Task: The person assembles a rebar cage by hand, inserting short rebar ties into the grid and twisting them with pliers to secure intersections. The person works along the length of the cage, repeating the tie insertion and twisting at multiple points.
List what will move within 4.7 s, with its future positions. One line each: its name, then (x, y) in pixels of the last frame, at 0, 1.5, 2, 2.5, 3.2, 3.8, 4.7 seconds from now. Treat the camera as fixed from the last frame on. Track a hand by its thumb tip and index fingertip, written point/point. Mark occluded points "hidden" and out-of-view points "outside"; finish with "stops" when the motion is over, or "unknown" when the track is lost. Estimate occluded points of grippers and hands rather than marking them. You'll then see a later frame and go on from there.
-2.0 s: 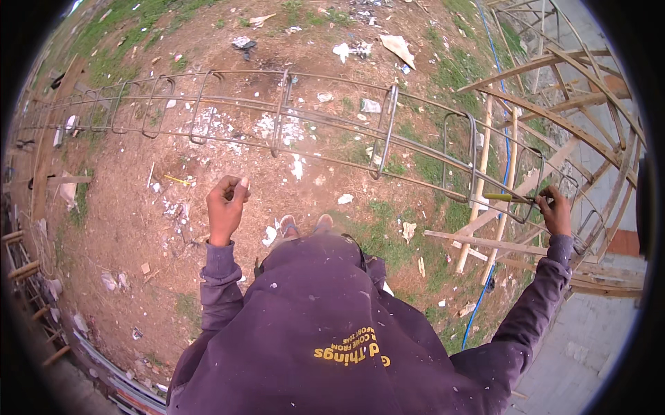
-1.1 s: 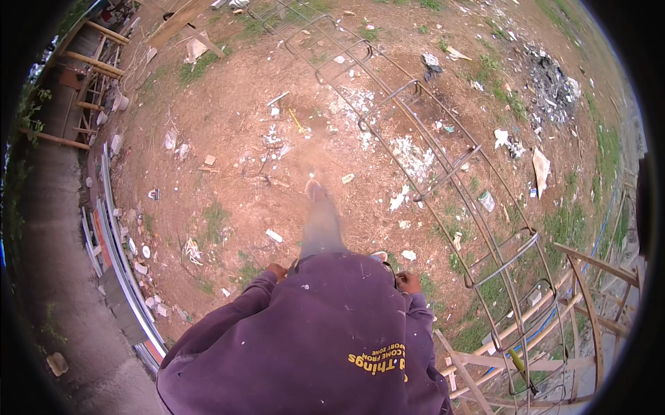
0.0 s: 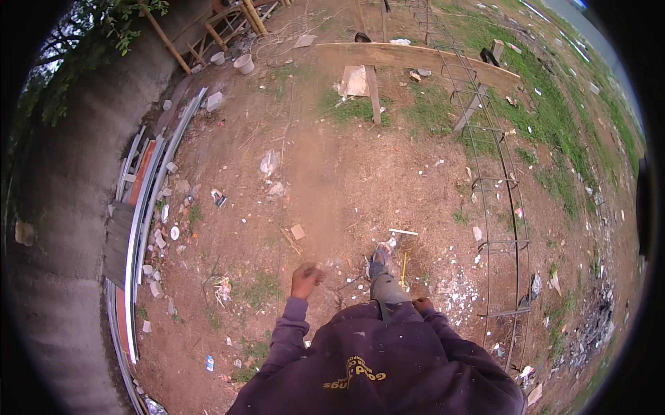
thin tie wire: hidden (350, 38) (336, 208) (328, 351) outside outside outside
left hand: (318, 266)/(318, 267) (362, 44)/(363, 46) (338, 205)/(339, 199) (325, 299)/(325, 314) outside outside outside
right hand: (411, 301)/(412, 304) (347, 197)/(346, 202) (327, 228)/(349, 230) (311, 375)/(319, 371) outside outside outside

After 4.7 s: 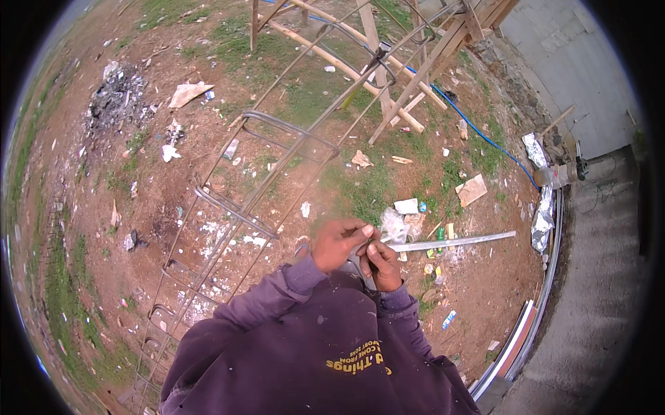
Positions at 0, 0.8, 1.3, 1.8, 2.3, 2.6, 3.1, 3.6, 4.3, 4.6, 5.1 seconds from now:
thin tie wire: (370, 243) (321, 259) (243, 290) (234, 311) (344, 296) (259, 331) outside outside (271, 405) (249, 368) (251, 349)
left hand: (369, 227)/(373, 233) (210, 233)/(232, 226) (113, 254)/(118, 242) (101, 287)/(105, 276) (295, 262)/(314, 255) (132, 327)/(130, 309) outside outside outside (200, 414)/(191, 407) (170, 359)/(171, 348)
right hand: (373, 245)/(359, 254) (405, 281)/(394, 293) (366, 313)/(357, 324) (346, 323)/(334, 325) (374, 333)/(368, 327) (359, 337)/(351, 333) (278, 386)/(267, 386) (273, 380)/(273, 378) (298, 348)/(288, 351) (284, 331)/(276, 332) (321, 325)/(315, 326)

